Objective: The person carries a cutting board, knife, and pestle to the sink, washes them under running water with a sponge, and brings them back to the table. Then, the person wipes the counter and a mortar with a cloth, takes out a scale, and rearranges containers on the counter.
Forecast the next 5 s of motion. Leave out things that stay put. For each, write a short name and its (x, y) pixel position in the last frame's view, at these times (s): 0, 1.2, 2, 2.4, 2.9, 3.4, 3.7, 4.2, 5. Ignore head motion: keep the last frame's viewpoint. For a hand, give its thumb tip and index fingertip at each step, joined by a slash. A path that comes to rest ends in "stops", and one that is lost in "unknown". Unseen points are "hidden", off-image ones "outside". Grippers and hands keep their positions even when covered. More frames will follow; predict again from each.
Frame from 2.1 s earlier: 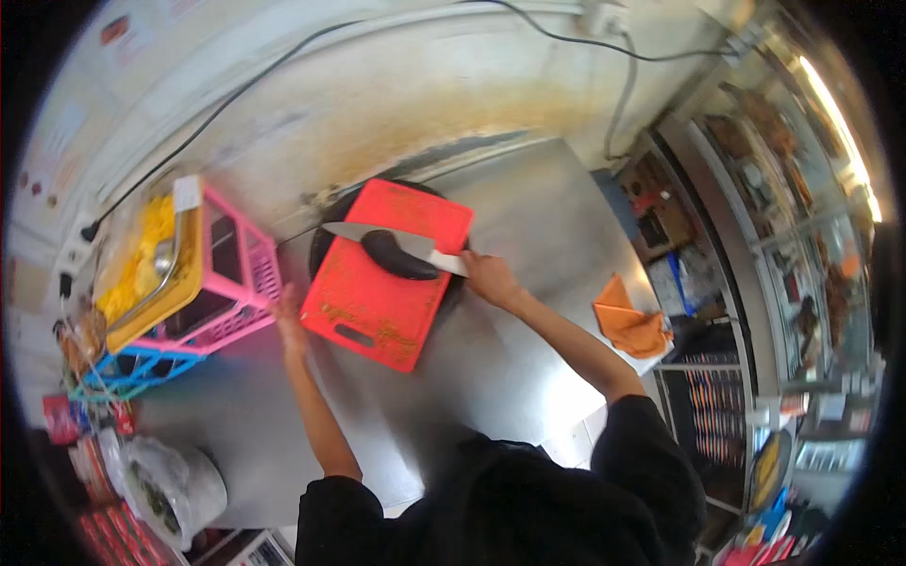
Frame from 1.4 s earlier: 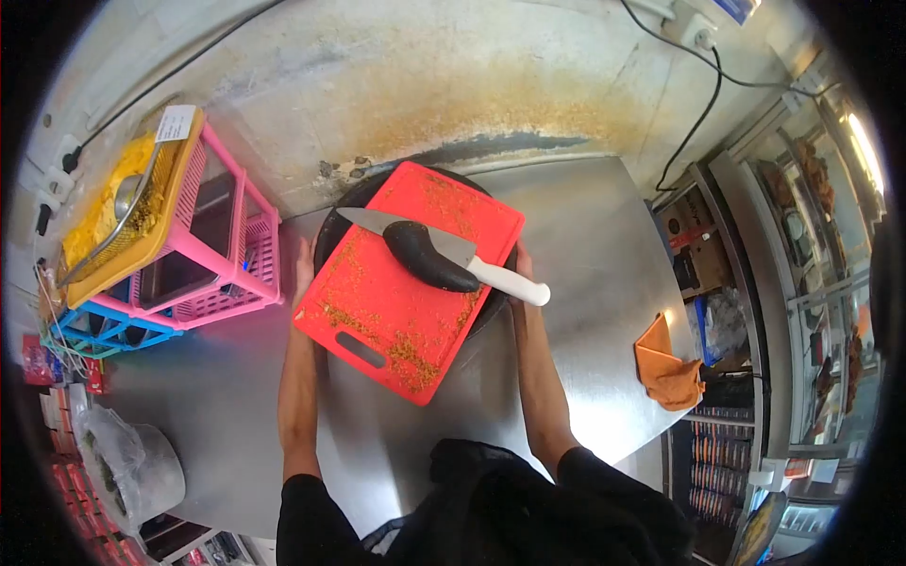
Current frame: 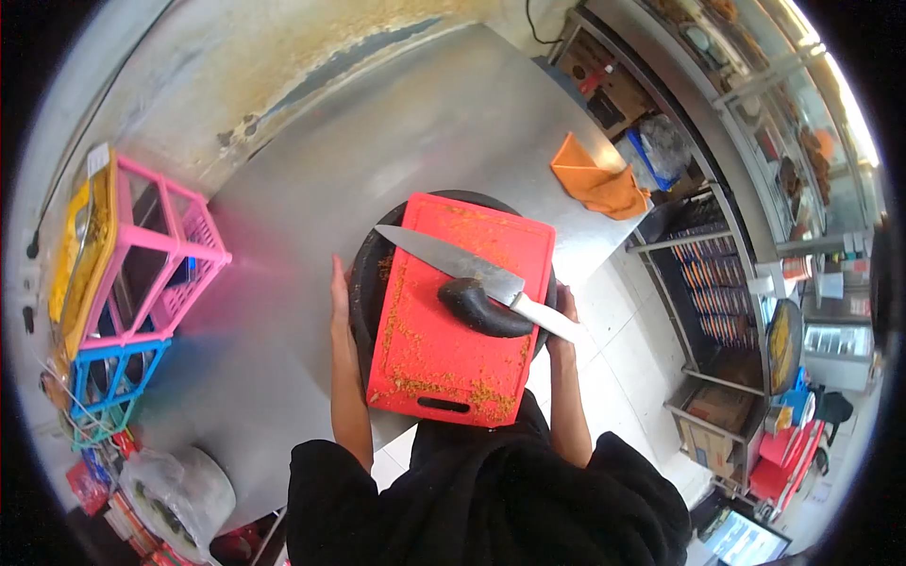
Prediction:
red cutting board: (462, 308) (479, 376) (476, 359) (489, 380) (637, 441) (693, 537) (691, 539) (693, 564) (737, 523)
white-handled knife: (484, 277) (487, 319) (495, 285) (502, 295) (711, 364) (719, 550) (704, 560) outside (743, 532)
black stone pestle: (483, 311) (498, 359) (493, 323) (524, 369) (666, 431) (686, 555) (683, 559) outside (732, 537)
left hand: (328, 255)/(363, 247) (452, 459)/(462, 432) (479, 445)/(467, 415) (472, 441)/(471, 410) (585, 481)/(604, 455) (664, 538)/(675, 526) (679, 538)/(688, 531) (695, 557)/(696, 554) (733, 523)/(733, 521)
right hand: (570, 287)/(548, 276) (519, 377)/(533, 327) (553, 347)/(568, 319) (521, 389)/(553, 363) (655, 451)/(676, 438) (682, 562)/(681, 562) (681, 564)/outside outside (734, 540)/(731, 537)

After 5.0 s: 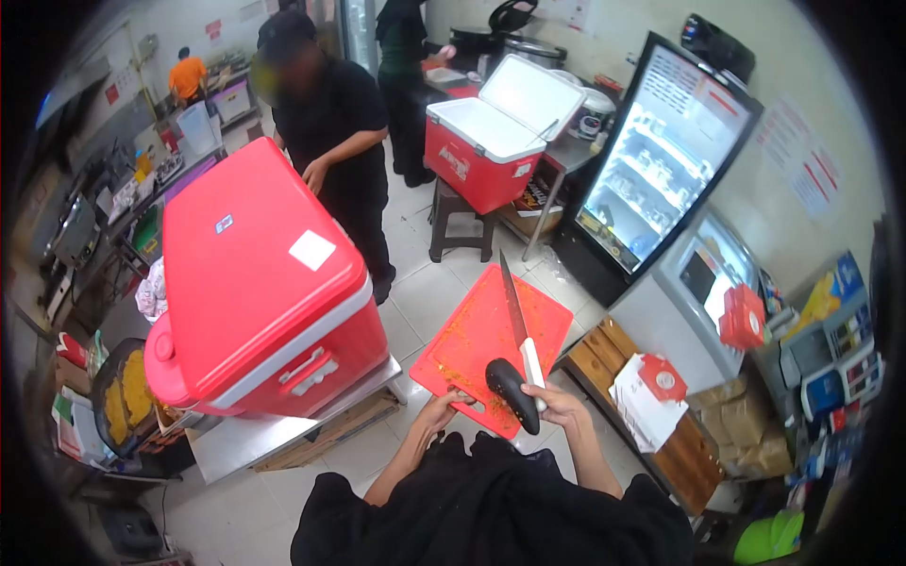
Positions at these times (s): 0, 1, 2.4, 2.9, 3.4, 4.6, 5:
red cutting board: (490, 348) (433, 156) (325, 94) (314, 71) (300, 72) (275, 59) (270, 54)
white-handled knife: (520, 325) (438, 138) (323, 84) (312, 67) (297, 59) (275, 52) (269, 47)
black stone pestle: (512, 392) (456, 159) (332, 89) (316, 73) (301, 64) (278, 55) (272, 49)
left hand: (461, 397)/(467, 380) (438, 182)/(436, 180) (325, 108)/(322, 110) (308, 81)/(308, 82) (293, 80)/(293, 81) (274, 64)/(274, 65) (269, 58)/(268, 59)
right hand: (525, 387)/(518, 385) (458, 158)/(457, 169) (329, 92)/(330, 99) (314, 76)/(317, 80) (298, 65)/(299, 71) (278, 56)/(279, 58) (272, 51)/(273, 53)

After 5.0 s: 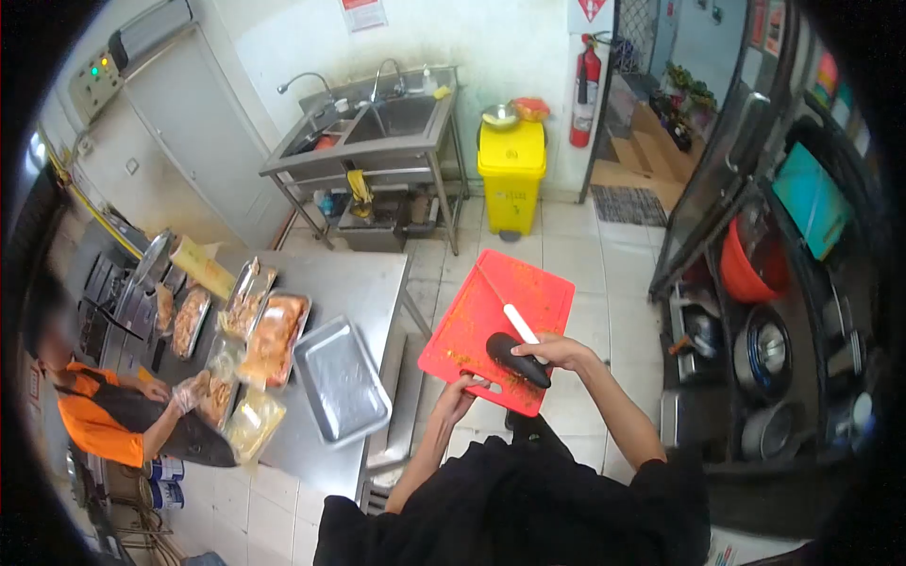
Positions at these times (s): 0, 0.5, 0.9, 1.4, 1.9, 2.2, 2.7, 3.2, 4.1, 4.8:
red cutting board: (498, 330) (423, 158) (388, 116) (394, 119) (399, 143) (400, 138) (394, 128) stops
white-handled knife: (503, 301) (420, 126) (381, 85) (392, 105) (400, 126) (403, 136) (389, 107) (389, 107) (380, 117) (384, 110)
black stone pestle: (515, 358) (436, 138) (389, 88) (399, 106) (409, 128) (412, 139) (400, 129) stops
yellow sponge: (442, 92) (442, 92) (442, 92) (442, 92) (442, 92) (442, 92) (442, 92) (442, 92) (433, 95) (390, 112)
left hand: (472, 386)/(475, 366) (418, 187)/(418, 184) (384, 130)/(385, 129) (390, 126)/(392, 126) (381, 154)/(388, 156) (382, 145)/(389, 150) (371, 119)/(377, 120) (375, 117)/(378, 116) (384, 129)/(384, 131) (386, 120)/(385, 122)
right hand: (513, 351)/(519, 357) (437, 155)/(448, 164) (393, 100)/(396, 110) (398, 115)/(403, 124) (406, 137)/(413, 139) (410, 149)/(419, 148) (400, 89)/(395, 95) (399, 113)/(406, 112) (433, 95)/(434, 91) (390, 113)/(391, 114)

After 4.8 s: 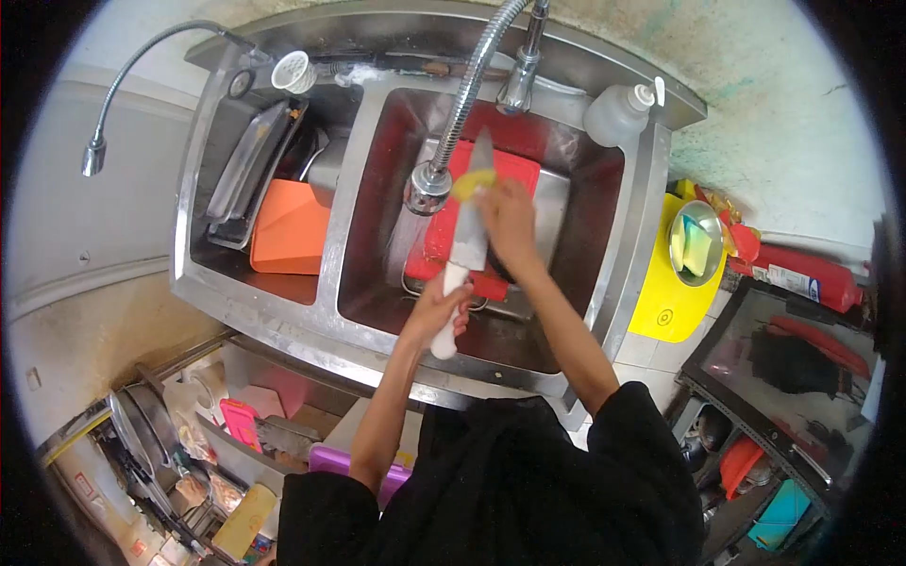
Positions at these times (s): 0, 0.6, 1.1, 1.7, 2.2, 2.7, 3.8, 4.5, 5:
white-handled knife: (469, 238) (472, 253) (457, 261) (450, 263) (438, 247) (437, 244) (440, 227) (426, 239) (433, 252)
yellow sponge: (474, 184) (472, 171) (465, 176) (469, 148) (478, 251) (457, 255) (435, 243) (467, 234) (441, 237)
left hand: (473, 289)/(466, 283) (471, 306)/(464, 297) (459, 316)/(454, 303) (453, 317)/(447, 302) (445, 299)/(440, 293) (441, 301)/(438, 296) (422, 244)/(448, 245) (453, 267)/(448, 269) (456, 293)/(449, 295)
right hand: (478, 202)/(481, 201) (484, 179)/(487, 178) (474, 184)/(476, 179) (475, 154)/(476, 153) (485, 249)/(471, 243) (457, 256)/(447, 249) (437, 260)/(445, 236) (474, 243)/(475, 223) (459, 237)/(452, 221)

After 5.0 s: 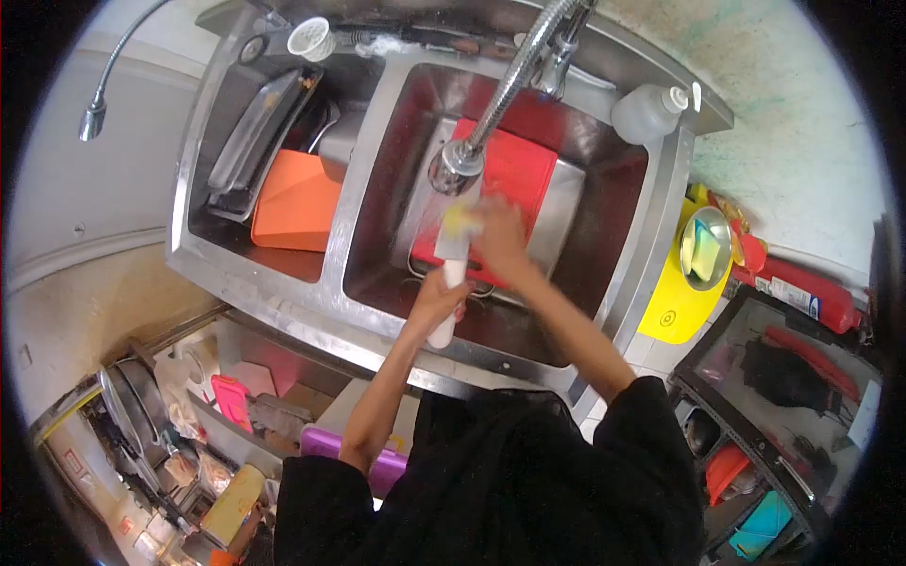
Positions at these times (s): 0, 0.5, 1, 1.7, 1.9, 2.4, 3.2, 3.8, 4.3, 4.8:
white-handled knife: (454, 238) (448, 227) (450, 213) (411, 211) (407, 233) (392, 175) (354, 153) (532, 281) (321, 153) (338, 204)
yellow sponge: (459, 221) (477, 200) (455, 292) (584, 88) stops
flexible chrome faucet with spray head: (456, 167) (456, 167) (456, 167) (437, 132) (426, 100) (434, 158) (428, 162) stops
left hand: (475, 284)/(466, 285) (464, 271)/(456, 273) (437, 217)/(462, 239) (445, 231)/(443, 247) (442, 252)/(441, 264) (404, 225)/(428, 224) (378, 212)/(402, 204) (380, 232)/(393, 237) (383, 211)/(398, 201) (397, 207)/(409, 201)
right hand: (480, 222)/(473, 205) (484, 214)/(488, 198) (472, 295)/(465, 274) (421, 145)/(437, 115) (413, 112)/(431, 86) (401, 167)/(404, 172) (384, 208)/(403, 196) (617, 340)/(597, 352) (380, 212)/(377, 209) (437, 231)/(438, 200)

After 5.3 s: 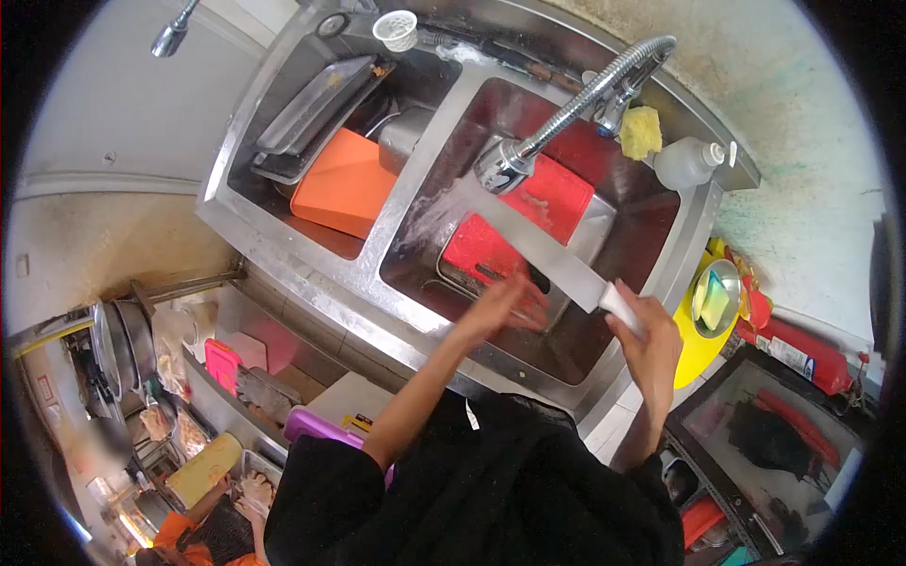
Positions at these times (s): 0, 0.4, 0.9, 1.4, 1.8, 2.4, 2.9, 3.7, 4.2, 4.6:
white-handled knife: (555, 263) (490, 275) (350, 315) (311, 468) (375, 509) (377, 522) (365, 548) hidden hidden hidden
black stone pestle: (538, 276) (538, 276) (500, 263) (423, 285) (453, 259) (432, 286) (404, 268) (474, 209) (471, 221) (459, 235)
left hand: (526, 280)/(539, 292) (518, 306)/(528, 307) (403, 343)/(397, 345) (377, 441)/(375, 441) (407, 508)/(405, 512) (405, 522)/(414, 529) (340, 441)/(335, 436) (477, 173)/(458, 157) (433, 203)/(435, 190) (407, 184)/(431, 173)
right hand: (615, 321)/(624, 283) (572, 265)/(569, 260) (497, 243)/(511, 222) (471, 192)/(423, 196) (484, 182)/(452, 189) (450, 198)/(435, 206) (429, 185)/(417, 192) (484, 194)/(471, 203) (491, 172)/(463, 168) (436, 183)/(446, 166)

